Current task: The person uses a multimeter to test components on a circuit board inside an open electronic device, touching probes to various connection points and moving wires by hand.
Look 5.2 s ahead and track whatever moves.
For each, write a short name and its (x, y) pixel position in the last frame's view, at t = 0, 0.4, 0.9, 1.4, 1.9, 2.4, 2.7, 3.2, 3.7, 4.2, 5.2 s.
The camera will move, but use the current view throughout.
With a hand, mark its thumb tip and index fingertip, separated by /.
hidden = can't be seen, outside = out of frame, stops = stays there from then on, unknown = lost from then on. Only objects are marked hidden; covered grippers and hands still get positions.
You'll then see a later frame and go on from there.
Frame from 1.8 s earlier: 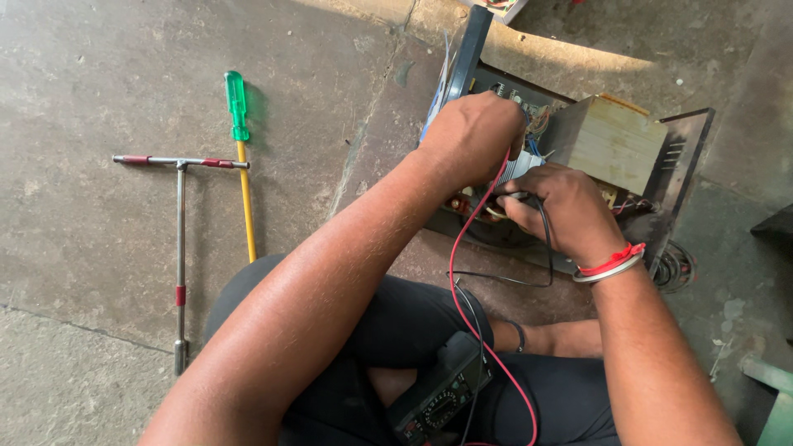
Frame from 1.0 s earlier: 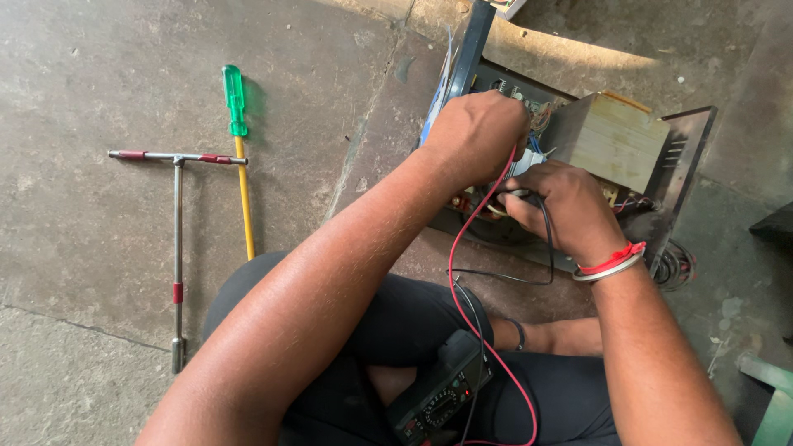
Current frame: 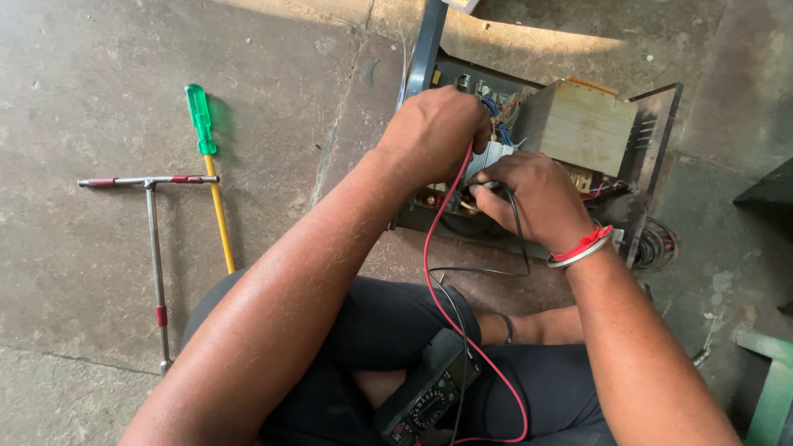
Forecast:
right hand: (478, 194)/(481, 181) (476, 193)/(479, 181) (473, 191)/(476, 180) (472, 194)/(477, 181) (472, 192)/(474, 179) (476, 192)/(480, 180) (476, 190)/(481, 179) (468, 187)/(477, 175) (467, 183)/(476, 173) (478, 179)/(480, 167) (480, 180)/(479, 172)

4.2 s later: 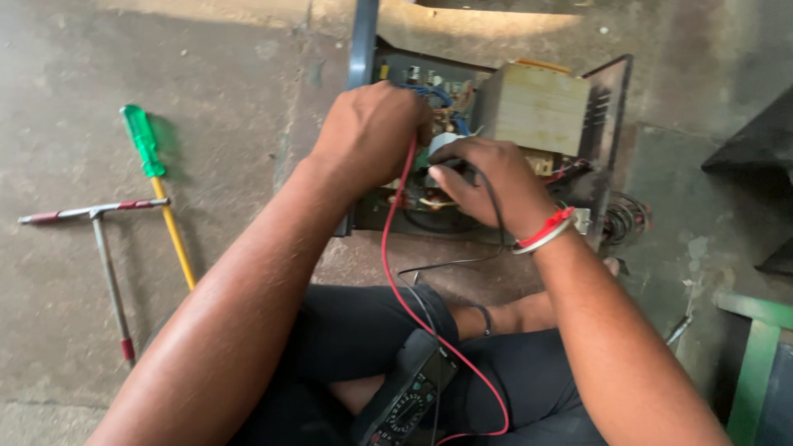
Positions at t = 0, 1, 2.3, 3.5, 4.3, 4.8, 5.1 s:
black multimeter probe with lead: (456, 164) (451, 165) (443, 170) (434, 173) (437, 171) stops
right hand: (433, 171)/(435, 158) (435, 172)/(435, 163) (428, 181)/(431, 166) (417, 183)/(427, 175) (417, 183)/(422, 171) (425, 184)/(428, 174) (429, 184)/(429, 175)

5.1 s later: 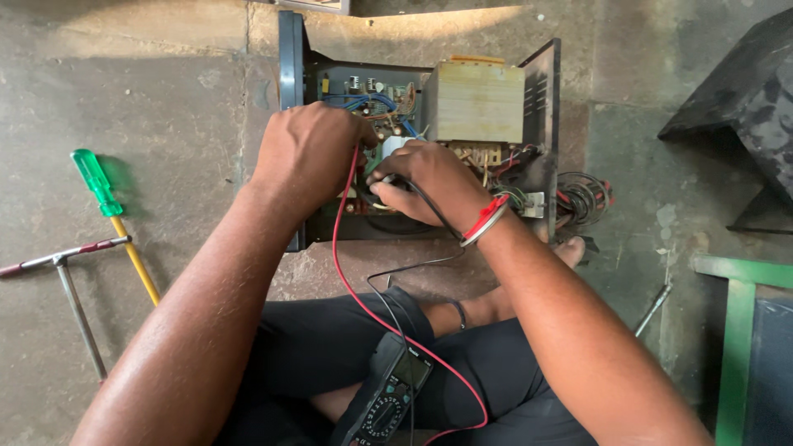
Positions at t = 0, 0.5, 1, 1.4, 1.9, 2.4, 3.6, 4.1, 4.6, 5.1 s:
red multimeter probe with lead: (357, 150) (362, 157) (363, 154) (366, 153) (365, 153) (366, 151) (367, 147) (366, 149) (352, 140) (329, 233)
black multimeter probe with lead: (389, 178) (387, 179) (385, 182) (386, 184) (385, 185) (386, 185) (380, 184) (381, 183) (385, 176) (480, 200)
left hand: (349, 151)/(368, 142) (349, 156)/(370, 144) (356, 155)/(373, 144) (356, 155)/(371, 144) (357, 158)/(371, 146) (357, 153)/(369, 148) (360, 154)/(368, 146) (366, 161)/(366, 147) (357, 148)/(368, 128) (354, 245)/(349, 225)
right hand: (378, 192)/(379, 182) (376, 193)/(378, 182) (374, 195)/(375, 185) (372, 195)/(377, 188) (371, 195)/(376, 186) (371, 197)/(377, 186) (366, 198)/(377, 184) (368, 196)/(375, 184) (370, 186)/(373, 177) (462, 218)/(459, 196)

